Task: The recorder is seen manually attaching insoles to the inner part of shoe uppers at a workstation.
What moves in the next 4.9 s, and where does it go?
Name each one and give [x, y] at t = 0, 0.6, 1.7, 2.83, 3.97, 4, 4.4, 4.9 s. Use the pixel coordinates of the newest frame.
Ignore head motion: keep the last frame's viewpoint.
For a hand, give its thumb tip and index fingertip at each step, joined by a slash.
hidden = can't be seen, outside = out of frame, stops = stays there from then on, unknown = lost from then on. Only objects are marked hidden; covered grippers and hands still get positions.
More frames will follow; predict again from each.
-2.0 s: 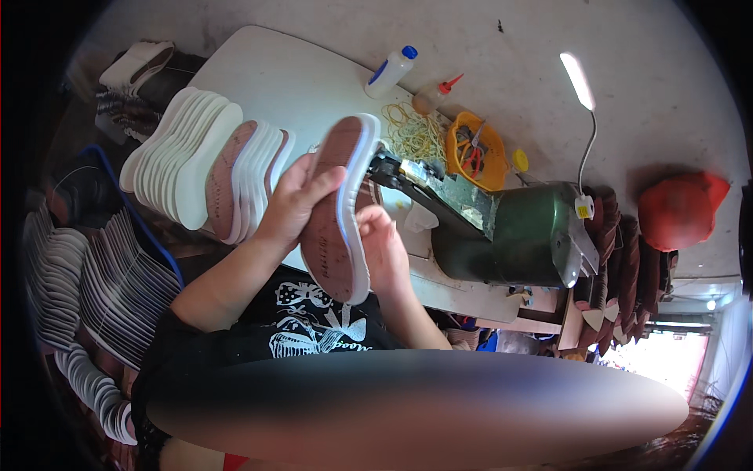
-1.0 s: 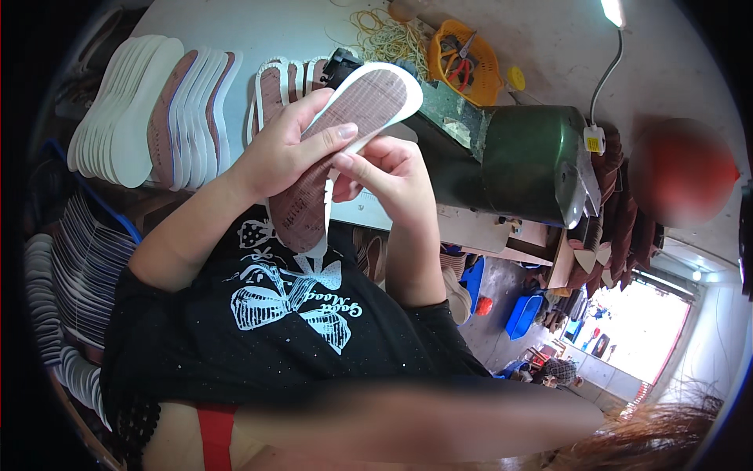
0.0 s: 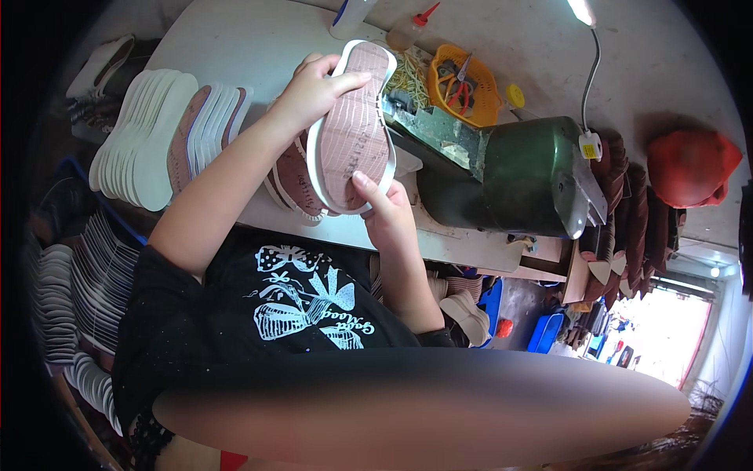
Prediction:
brown insole with white edging: [354, 130] [366, 116] [331, 94] [364, 153] [374, 86] [374, 83] [350, 77] [322, 150]
left hand: [365, 77]/[356, 67] [373, 69]/[349, 55] [357, 88]/[334, 84] [370, 98]/[334, 128] [372, 53]/[356, 21] [373, 57]/[364, 26] [361, 82]/[345, 76] [364, 105]/[338, 113]
right hand: [358, 181]/[345, 180] [368, 152]/[352, 147] [392, 112]/[365, 109] [354, 154]/[340, 155] [368, 111]/[349, 108] [368, 110]/[349, 107] [383, 102]/[354, 104] [389, 110]/[362, 114]

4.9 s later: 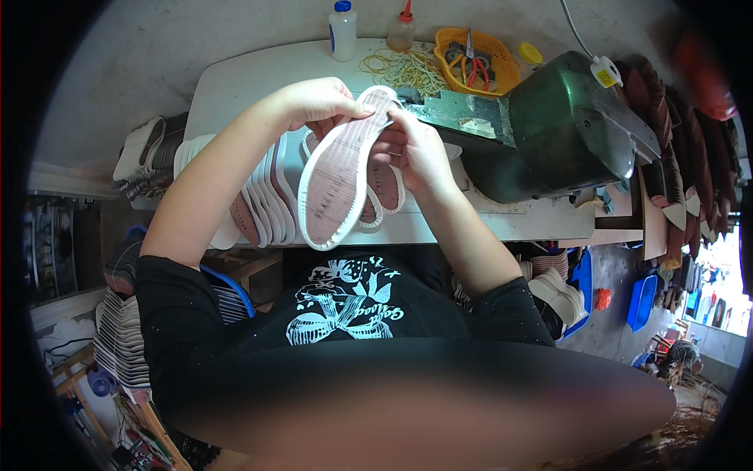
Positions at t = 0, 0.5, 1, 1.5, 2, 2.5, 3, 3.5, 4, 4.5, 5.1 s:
brown insole with white edging: [345, 165] [395, 140] [334, 160] [340, 181] stops
brown insole with white edging: hidden hidden hidden [289, 178] [306, 190] [342, 170] [355, 182] [366, 146] [383, 122] [369, 113] [336, 113]
left hand: [373, 114]/[356, 128] [383, 91]/[354, 110] [266, 127]/[263, 131] [279, 191]/[268, 172] [277, 161]/[298, 150] [351, 174]/[344, 166] [370, 200]/[365, 162] [366, 99]/[356, 96] [387, 77]/[368, 75] [382, 93]/[382, 71] [365, 97]/[346, 101]
right hand: [396, 110]/[376, 122] [414, 163]/[400, 166] [350, 196]/[353, 183] [294, 211]/[298, 208] [352, 233]/[346, 222] [347, 204]/[352, 200] [370, 223]/[370, 224] [388, 167]/[377, 173] [399, 162]/[387, 163] [389, 119]/[371, 123] [395, 109]/[374, 117]

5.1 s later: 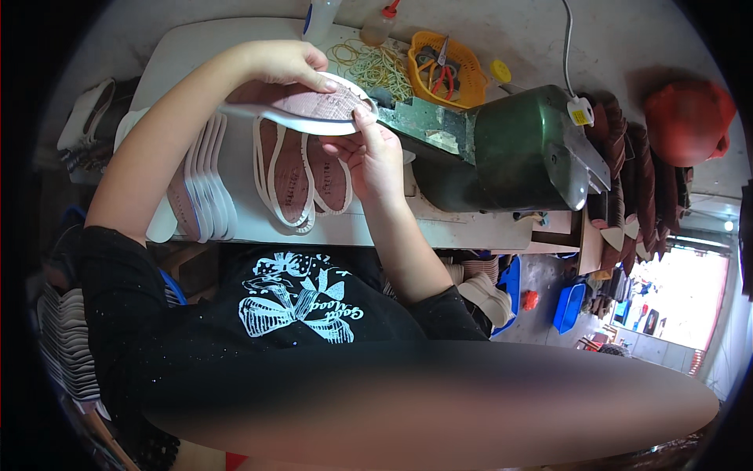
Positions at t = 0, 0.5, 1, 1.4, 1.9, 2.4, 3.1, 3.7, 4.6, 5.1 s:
brown insole with white edging: [300, 102] [310, 155] [335, 143] [340, 124] [345, 90] [317, 87] [312, 162] [317, 133] [278, 114] [278, 114]
brown insole with white edging: hidden hidden hidden hidden hidden hidden hidden hidden [238, 191] [308, 174]
left hand: [334, 90]/[311, 90] [343, 102]/[316, 129] [348, 107]/[322, 119] [350, 77]/[317, 94] [352, 66]/[339, 41] [339, 89]/[319, 83] [347, 107]/[321, 129] [321, 56]/[294, 81] [208, 140]/[195, 132] [293, 145]/[305, 146]
right hand: [365, 109]/[340, 114] [346, 140]/[335, 140] [353, 136]/[340, 138] [335, 170]/[322, 173] [352, 111]/[335, 114] [364, 101]/[331, 114] [354, 134]/[333, 140] [327, 138]/[311, 137] [260, 196]/[258, 188] [306, 180]/[288, 177]

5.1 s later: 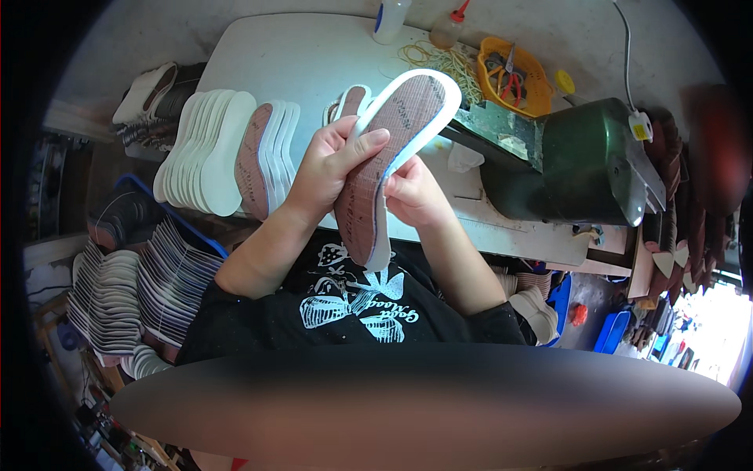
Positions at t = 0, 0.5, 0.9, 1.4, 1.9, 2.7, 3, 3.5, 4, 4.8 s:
brown insole with white edging: [386, 162] [376, 151] [371, 123] [394, 145] [398, 139] [424, 118] [416, 110] [405, 94] [366, 110] [409, 134]
left hand: [374, 133]/[384, 136] [394, 154]/[384, 125] [390, 143]/[374, 118] [399, 135]/[407, 120] [402, 131]/[402, 120] [428, 80]/[410, 68] [420, 68]/[397, 64] [425, 93]/[420, 84] [411, 97]/[383, 99] [424, 110]/[396, 116]
right hand: [383, 168]/[366, 164] [385, 176]/[377, 176] [384, 174]/[382, 179] [408, 156]/[397, 162] [399, 181]/[400, 185] [447, 154]/[431, 155] [419, 155]/[402, 159] [437, 108]/[410, 112] [446, 104]/[419, 106] [425, 129]/[410, 130]

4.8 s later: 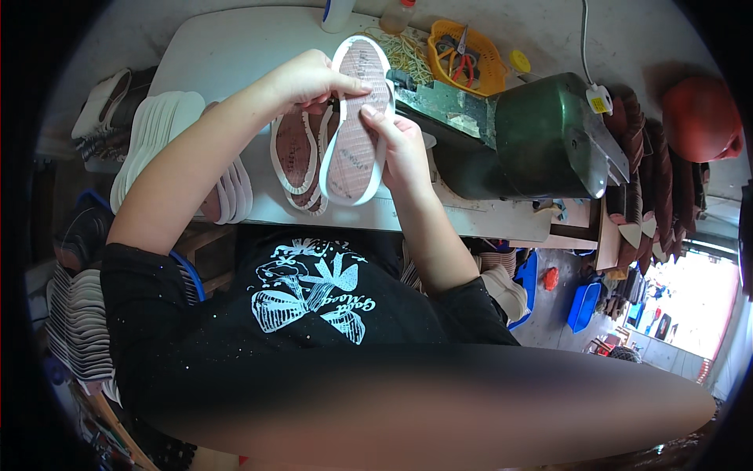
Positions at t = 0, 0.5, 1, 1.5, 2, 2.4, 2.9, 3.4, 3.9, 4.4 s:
brown insole with white edging: [358, 120] [367, 88] [366, 75] [314, 91] [354, 150] [380, 115] [279, 117] [247, 141] stops
brown insole with white edging: hidden hidden hidden hidden hidden hidden hidden [206, 156] [267, 134] [316, 173]
left hand: [371, 94]/[343, 103] [379, 50]/[348, 63] [374, 74]/[376, 62] [362, 80]/[342, 82] [377, 86]/[349, 108] [383, 65]/[346, 88] [237, 89]/[229, 106] [249, 177]/[241, 177] [274, 153]/[260, 153] [304, 140]/[318, 130]
right hand: [372, 114]/[358, 116] [359, 133]/[345, 136] [381, 90]/[358, 99] [390, 87]/[365, 93] [398, 106]/[381, 112] [398, 144]/[386, 146] [308, 162]/[316, 156] [290, 200]/[286, 194] [298, 206]/[291, 156] [353, 168]/[318, 153]

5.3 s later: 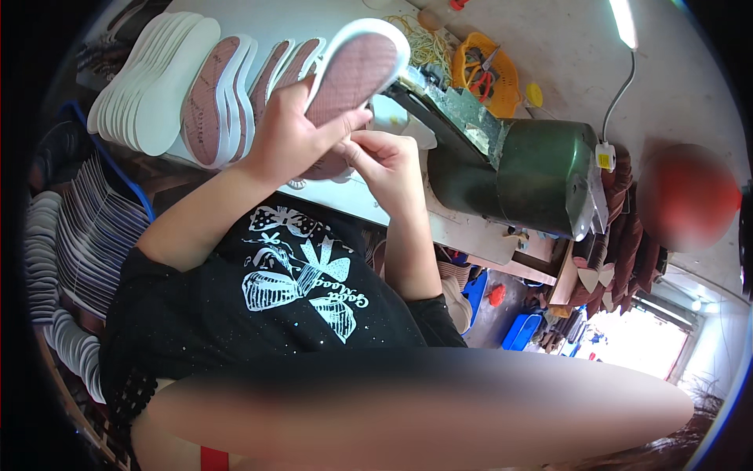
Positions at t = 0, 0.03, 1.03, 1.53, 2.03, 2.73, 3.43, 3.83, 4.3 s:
brown insole with white edging: [344, 97] [340, 98] [396, 86] [390, 67] [372, 54] [351, 111] [392, 91] [401, 69] [402, 56]
left hand: [359, 117]/[348, 95] [358, 109]/[346, 89] [417, 47]/[397, 32] [424, 33]/[420, 12] [396, 51]/[372, 40] [401, 71]/[364, 89] [411, 65]/[381, 67] [414, 38]/[378, 39] [408, 52]/[411, 36]
right hand: [341, 149]/[341, 150] [343, 144]/[344, 145] [383, 133]/[361, 131] [405, 83]/[380, 80] [424, 80]/[390, 74] [412, 97]/[394, 96] [373, 139]/[361, 137] [388, 107]/[370, 109] [414, 77]/[388, 77]

